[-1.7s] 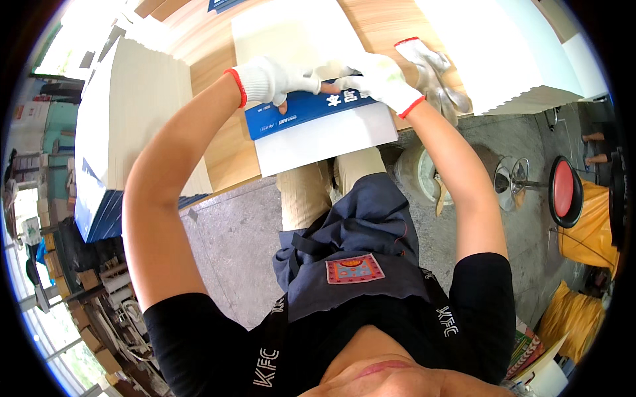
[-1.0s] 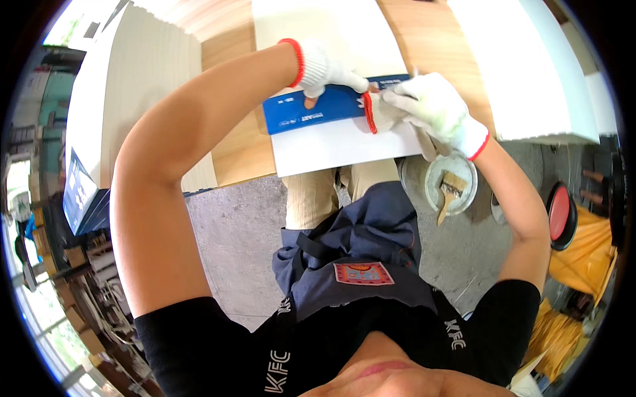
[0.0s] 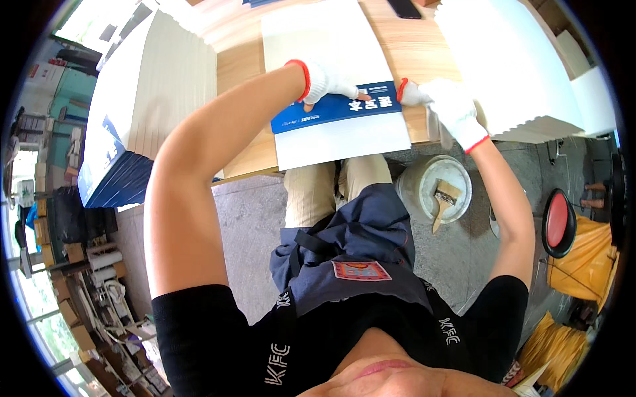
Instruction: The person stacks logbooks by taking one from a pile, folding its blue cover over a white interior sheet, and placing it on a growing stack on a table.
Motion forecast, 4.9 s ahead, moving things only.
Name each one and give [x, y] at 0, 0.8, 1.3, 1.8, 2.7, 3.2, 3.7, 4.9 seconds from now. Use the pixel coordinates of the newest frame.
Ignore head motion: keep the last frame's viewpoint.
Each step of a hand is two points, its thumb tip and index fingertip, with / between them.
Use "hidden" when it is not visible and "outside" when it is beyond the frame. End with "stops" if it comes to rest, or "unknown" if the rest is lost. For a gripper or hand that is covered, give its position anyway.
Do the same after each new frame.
white logbook with blue cover strip: [323, 55] [329, 63] [325, 54] [317, 40] [124, 91] [113, 92] stops
spare dirty work glove with red cuff: [422, 102] [448, 96] stops
left hand: [314, 107]/[363, 102] [272, 129]/[285, 123] [272, 105]/[276, 100] [240, 98]/[247, 83] [92, 165]/[97, 161] [89, 141]/[59, 130] [504, 72]/[504, 75] [518, 37]/[513, 40]
right hand: [427, 105]/[419, 89] [410, 103]/[386, 97] [385, 50]/[387, 52] [401, 24]/[384, 21] [155, 53]/[186, 47] [185, 72]/[205, 60] [392, 160]/[389, 154] [436, 176]/[426, 172]

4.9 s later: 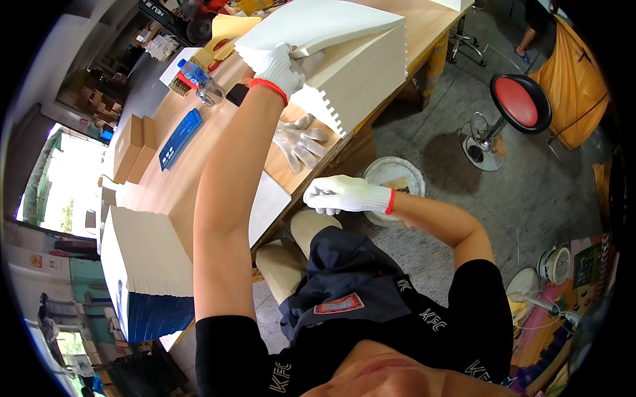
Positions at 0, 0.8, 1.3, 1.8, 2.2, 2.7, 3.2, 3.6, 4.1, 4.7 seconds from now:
white logbook with blue cover strip: [313, 25] [230, 178] [236, 182] [234, 182] [235, 181] [237, 182] [234, 184] [235, 184] [231, 182] [224, 179]
left hand: [285, 45]/[294, 46] [200, 224]/[199, 215] [216, 233]/[206, 231] [242, 252]/[220, 244] [242, 251]/[220, 242] [242, 251]/[221, 243] [243, 253]/[220, 243] [245, 254]/[223, 245] [255, 253]/[234, 229] [232, 235]/[235, 227]
right hand: [312, 203]/[313, 204] [254, 150]/[266, 155] [262, 163]/[271, 156] [281, 193]/[279, 163] [279, 193]/[279, 160] [280, 192]/[279, 161] [278, 194]/[277, 162] [280, 195]/[278, 163] [279, 195]/[278, 162] [252, 196]/[262, 186]

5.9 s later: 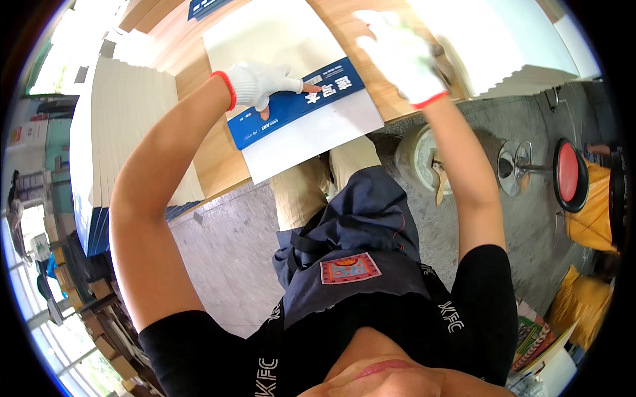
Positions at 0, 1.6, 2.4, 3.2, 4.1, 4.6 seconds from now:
white logbook with blue cover strip: [283, 65] [280, 52] [272, 51] [77, 121] [78, 149] [78, 149]
left hand: [260, 113]/[321, 90] [322, 132]/[345, 112] [249, 110]/[250, 102] [63, 239]/[61, 214] [72, 229]/[62, 225] [385, 25]/[388, 7]
right hand: [367, 46]/[367, 29] [369, 83]/[351, 72] [333, 21]/[334, 32] [153, 18]/[129, 8] [101, 105]/[128, 96] [292, 137]/[305, 135]

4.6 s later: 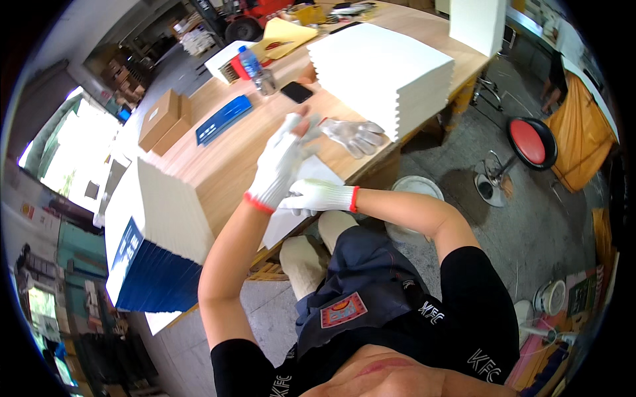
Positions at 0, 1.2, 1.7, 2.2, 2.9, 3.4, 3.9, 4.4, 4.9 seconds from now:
white logbook with blue cover strip: [380, 55] [374, 40] [272, 151] [264, 169] [264, 168] [264, 169] [265, 167] [261, 171] [259, 165]
left hand: [302, 119]/[307, 110] [351, 51]/[356, 49] [228, 183]/[231, 176] [250, 221]/[229, 214] [270, 236]/[247, 225] [270, 236]/[247, 223] [271, 236]/[247, 223] [286, 236]/[270, 212] [266, 209]/[266, 209]
right hand: [281, 205]/[290, 206] [349, 199]/[348, 203] [315, 118]/[314, 128] [303, 154]/[314, 146] [321, 186]/[325, 157] [321, 187]/[324, 156] [321, 185]/[325, 154] [327, 177]/[324, 149] [300, 174]/[303, 169]

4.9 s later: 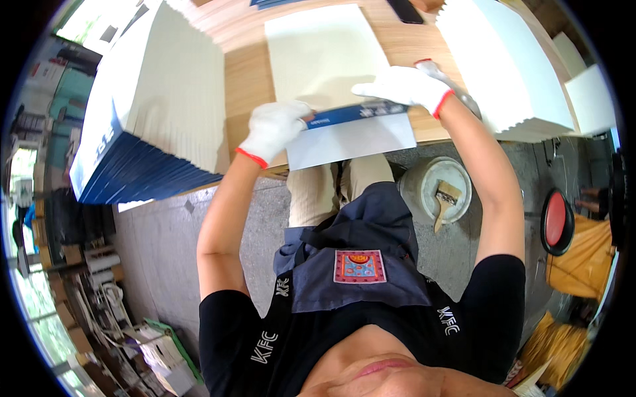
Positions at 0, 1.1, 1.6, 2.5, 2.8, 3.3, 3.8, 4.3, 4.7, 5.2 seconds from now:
white logbook with blue cover strip: [326, 62] [324, 59] [327, 62] [316, 54] [320, 61] [323, 62] [325, 52] [337, 37] [129, 24] [111, 85]
spare dirty work glove with red cuff: [447, 84] [447, 84] [385, 111] [372, 120] [434, 95] [450, 105] stops
left hand: [309, 117]/[308, 116] [304, 107]/[362, 103] [304, 109]/[352, 102] [317, 110]/[364, 106] [360, 105]/[350, 98] [296, 129]/[304, 126] [295, 97]/[294, 92] [275, 81]/[268, 68] [61, 168]/[61, 134] [84, 158]/[92, 154]
right hand: [371, 100]/[374, 95] [362, 87]/[373, 86] [403, 112]/[390, 100] [386, 119]/[370, 107] [431, 94]/[423, 72] [402, 104]/[377, 99] [387, 46]/[386, 52] [406, 34]/[392, 30] outside [151, 45]/[184, 39]

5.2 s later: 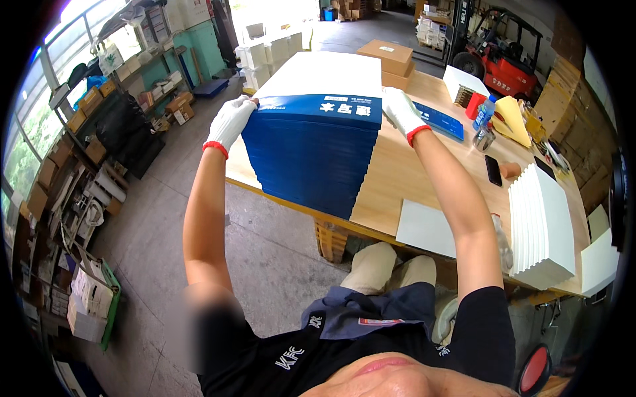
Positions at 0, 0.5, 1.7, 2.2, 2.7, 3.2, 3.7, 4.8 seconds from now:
white logbook with blue cover strip: [323, 81] [343, 78] stops
white logbook paper block: [555, 216] [555, 216] [555, 216] [550, 224] [551, 222] [541, 193] [431, 186] [434, 189]
left hand: [255, 98]/[251, 103] [321, 129]/[308, 78] [541, 222]/[542, 230] [540, 216]/[541, 224] [547, 212]/[543, 216] [518, 176]/[522, 184] [393, 185]/[394, 177] [393, 233]/[387, 205]
right hand: [369, 89]/[380, 104] [395, 119]/[400, 125] [481, 279]/[473, 278] [473, 283]/[465, 285] [462, 296]/[453, 297] [485, 283]/[477, 285] [473, 210]/[468, 217] [455, 247]/[472, 232]

